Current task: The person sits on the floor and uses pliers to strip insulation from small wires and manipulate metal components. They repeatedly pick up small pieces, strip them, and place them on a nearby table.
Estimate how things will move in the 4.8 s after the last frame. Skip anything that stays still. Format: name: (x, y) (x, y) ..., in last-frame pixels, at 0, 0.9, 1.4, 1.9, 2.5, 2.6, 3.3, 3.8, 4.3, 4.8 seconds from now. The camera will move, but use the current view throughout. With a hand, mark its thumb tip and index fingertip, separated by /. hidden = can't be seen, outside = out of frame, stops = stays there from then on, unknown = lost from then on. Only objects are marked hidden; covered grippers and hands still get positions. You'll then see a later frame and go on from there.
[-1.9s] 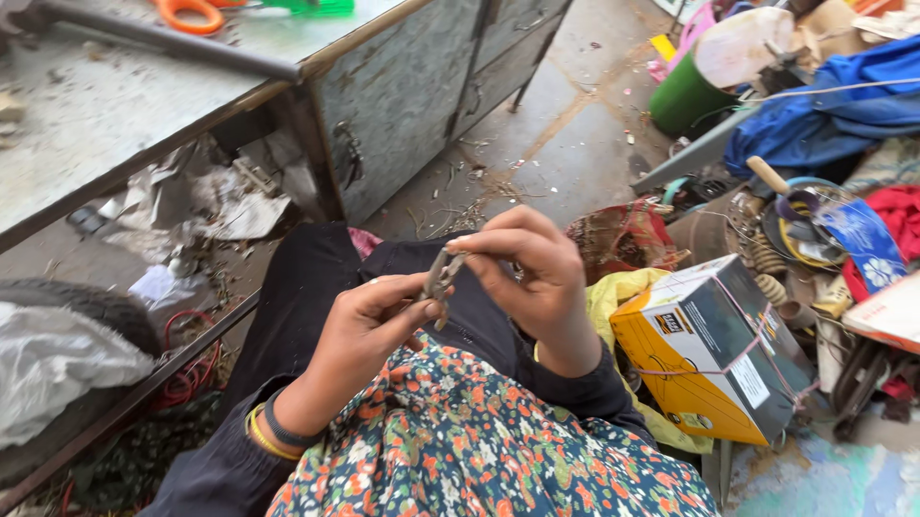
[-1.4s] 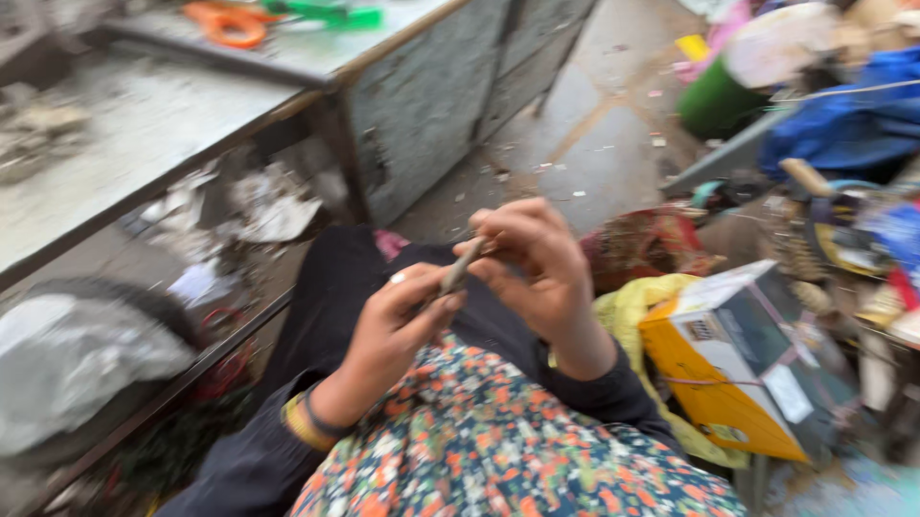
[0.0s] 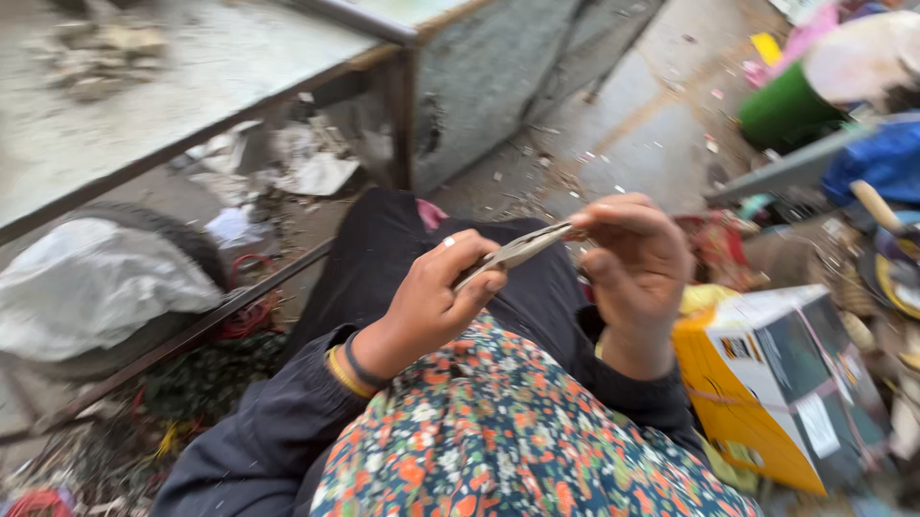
silver needle-nose pliers: (510, 254) outside outside outside outside outside outside outside outside outside
dark metal hammer: (352, 14) (352, 14) outside outside outside outside outside outside outside outside
tiny metal contact piece: (572, 225) outside outside outside outside outside outside outside outside outside
left hand: (505, 275)/(501, 263) outside outside outside/(91, 14) outside/(92, 8) outside/(100, 16) outside/(88, 27) outside/(85, 19) outside/(76, 6) outside/(80, 1)
right hand: (590, 260)/(606, 215) (353, 78)/(343, 42) (321, 4)/outside outside outside outside outside (274, 15)/outside outside (298, 20)/outside

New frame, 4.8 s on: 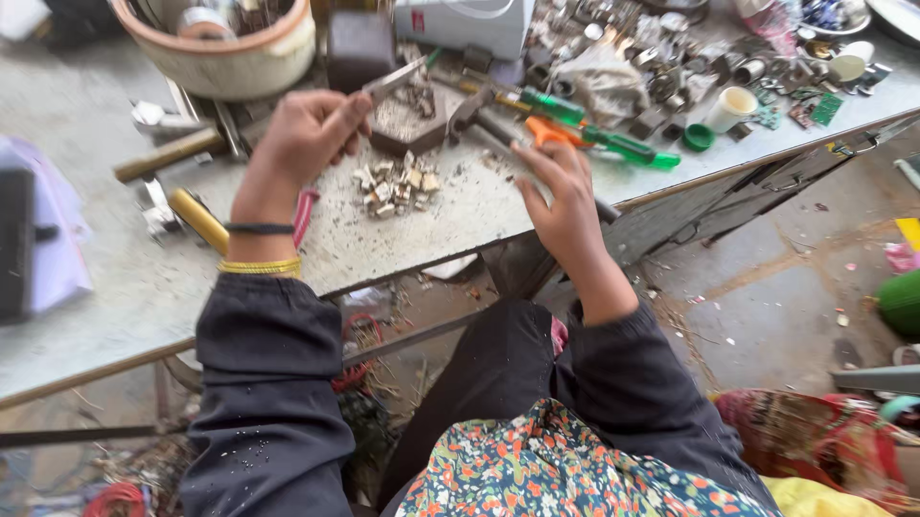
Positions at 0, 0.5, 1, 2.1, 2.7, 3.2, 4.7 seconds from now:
silver needle-nose pliers: (377, 89) (557, 279) (652, 439) (695, 487) outside (676, 469) (681, 452)
dark metal hammer: (515, 148) (564, 206) stops
tiny metal contact piece: (424, 62) (626, 289) (721, 462) outside outside (753, 487) (748, 463)
left hand: (365, 106)/(364, 136) (524, 286)/(521, 284) (641, 450)/(634, 416) (686, 509)/(679, 466) outside/(679, 491) (672, 489)/(657, 450) (667, 465)/(653, 434)
right hand: (520, 182)/(516, 144) (667, 347)/(653, 296) (731, 468)/(722, 456) outside outside (721, 500)/(755, 485) (745, 474)/(753, 466)

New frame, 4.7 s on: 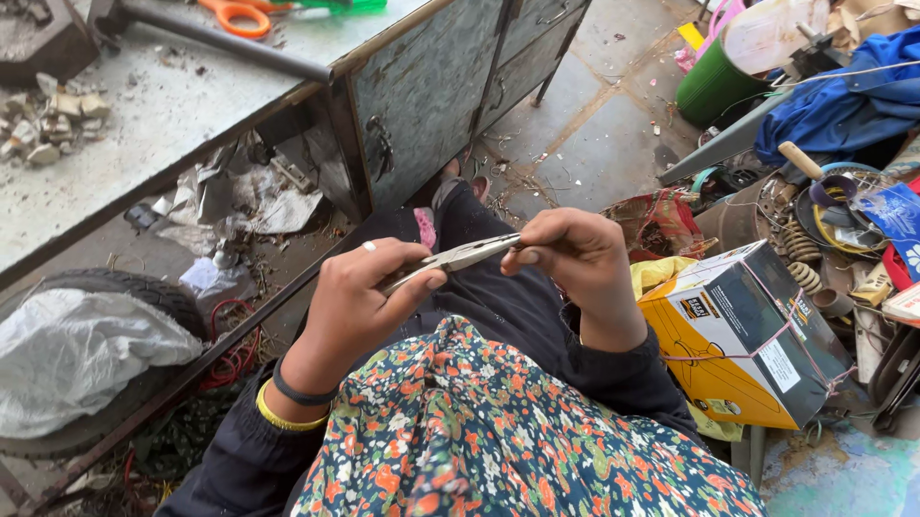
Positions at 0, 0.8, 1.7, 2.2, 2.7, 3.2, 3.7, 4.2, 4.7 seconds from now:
silver needle-nose pliers: (453, 258) (453, 245) (445, 248) (451, 255) (440, 268) (419, 264) (422, 280) (434, 241) (445, 254)
tiny metal contact piece: (517, 241) (505, 217) (512, 226) (521, 231) (507, 255) (476, 243) (464, 256) (477, 241) (490, 224)
left hand: (439, 276)/(426, 255) (440, 264)/(437, 259) (440, 267)/(420, 246) (447, 275)/(429, 253) (433, 286)/(421, 263) (414, 281)/(398, 265) (407, 293)/(423, 297) (416, 268)/(432, 263) (436, 273)/(435, 273)
right hand: (526, 254)/(527, 242) (515, 229)/(518, 212) (503, 244)/(498, 216) (534, 228)/(520, 207) (512, 264)/(513, 253) (486, 261)/(485, 240) (494, 253)/(476, 280) (516, 219)/(499, 220) (480, 241)/(491, 222)

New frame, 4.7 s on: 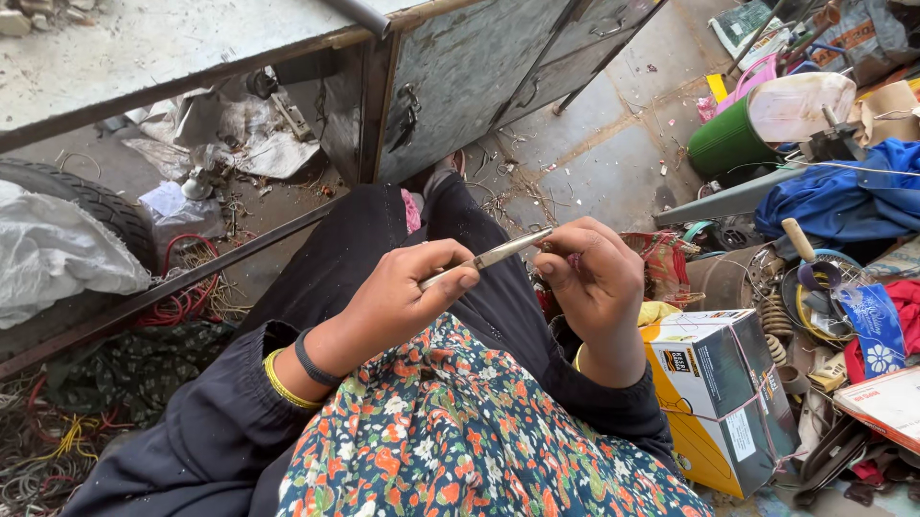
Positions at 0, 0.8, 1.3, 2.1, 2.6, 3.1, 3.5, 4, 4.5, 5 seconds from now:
silver needle-nose pliers: (489, 257) (501, 287) (500, 264) outside outside outside outside (370, 179) (394, 189) (398, 189)
pink-handled combination pliers: hidden hidden outside outside outside outside (338, 110) (484, 247) (475, 262) (471, 259)
tiny metal contact piece: (546, 240) (564, 266) (553, 244) outside outside outside outside (409, 130) (424, 128) (426, 125)
left hand: (478, 275)/(471, 273) (473, 288)/(483, 332) (474, 277)/(486, 308) outside outside outside outside/(24, 162) (336, 202)/(382, 230) (361, 219)/(400, 242) (367, 219)/(408, 241)
right hand: (535, 255)/(548, 238) (583, 282)/(545, 292) (597, 256)/(551, 244) (347, 255)/(343, 232) outside (62, 20)/(66, 45) (337, 181)/(327, 107) (455, 310)/(442, 219) (463, 322)/(426, 243) (536, 283)/(427, 245)

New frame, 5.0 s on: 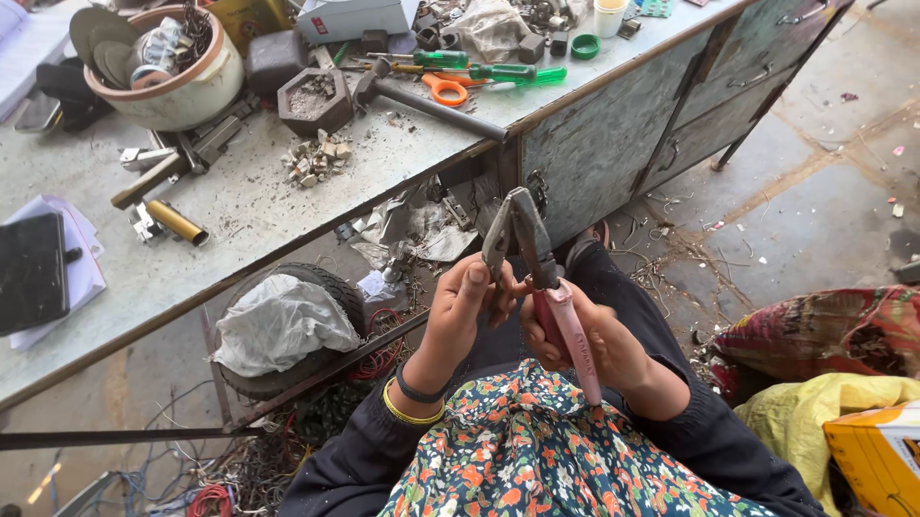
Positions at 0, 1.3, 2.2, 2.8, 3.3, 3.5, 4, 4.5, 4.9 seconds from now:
silver needle-nose pliers: (496, 244) (495, 246) (507, 267) (455, 238) (401, 275) (399, 279) (397, 289) (370, 187) (173, 92)
pink-handled combination pliers: (551, 292) (553, 299) (570, 302) (660, 264) (876, 428) (866, 466) (858, 487) (821, 438) (750, 364)
tiny metal contact piece: (512, 195) (512, 203) (531, 218) hidden hidden hidden hidden hidden hidden
left hand: (473, 268)/(508, 284) (471, 273)/(511, 293) (473, 289)/(513, 331) (416, 265)/(455, 293) (363, 235)/(391, 261) (362, 242)/(390, 265) (362, 253)/(391, 269) (399, 227)/(413, 221) (207, 92)/(228, 95)
right hand: (611, 309)/(522, 286) (571, 354)/(525, 294) (618, 378)/(542, 336) (677, 336)/(618, 285) (910, 460)/(835, 422) (876, 503)/(827, 462) (913, 513)/(815, 499) (778, 406)/(743, 408) (632, 287)/(618, 294)

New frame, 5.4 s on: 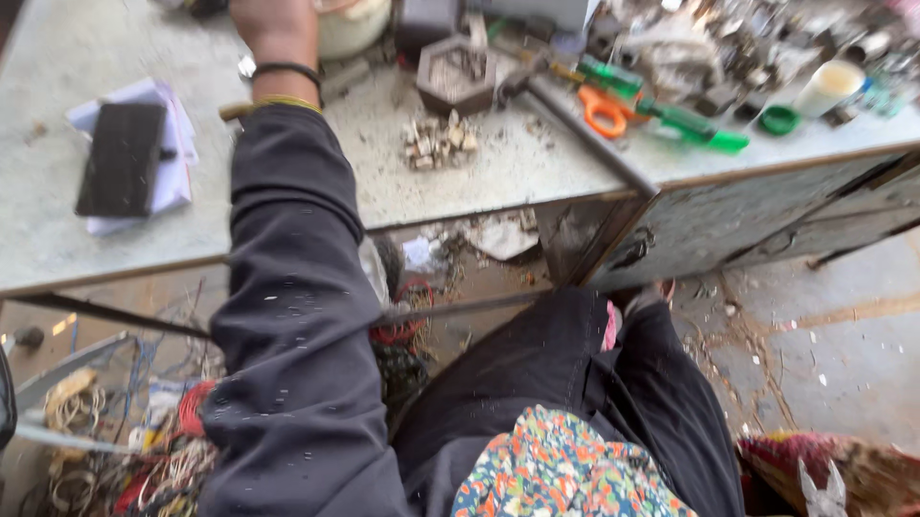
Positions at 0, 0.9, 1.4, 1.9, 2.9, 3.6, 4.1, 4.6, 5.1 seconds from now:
silver needle-nose pliers: (377, 64) (388, 64) hidden hidden (338, 140) stops
pink-handled combination pliers: (824, 503) (823, 502) (826, 502) (822, 497) (717, 411) (398, 265) (390, 268) (439, 280) (502, 319)
small dark metal component: hidden hidden hidden hidden hidden (441, 77) (452, 66) (483, 125) (559, 244)
left hand: (301, 8)/(298, 14) (395, 85)/(394, 70) unknown
right hand: (689, 332)/(674, 331) (688, 335)/(679, 330) (713, 395)/(707, 386) (732, 480)/(730, 469) (704, 448)/(693, 427) (497, 177)/(503, 171) (471, 56)/(465, 50) (510, 116)/(503, 108) (587, 239)/(588, 225)

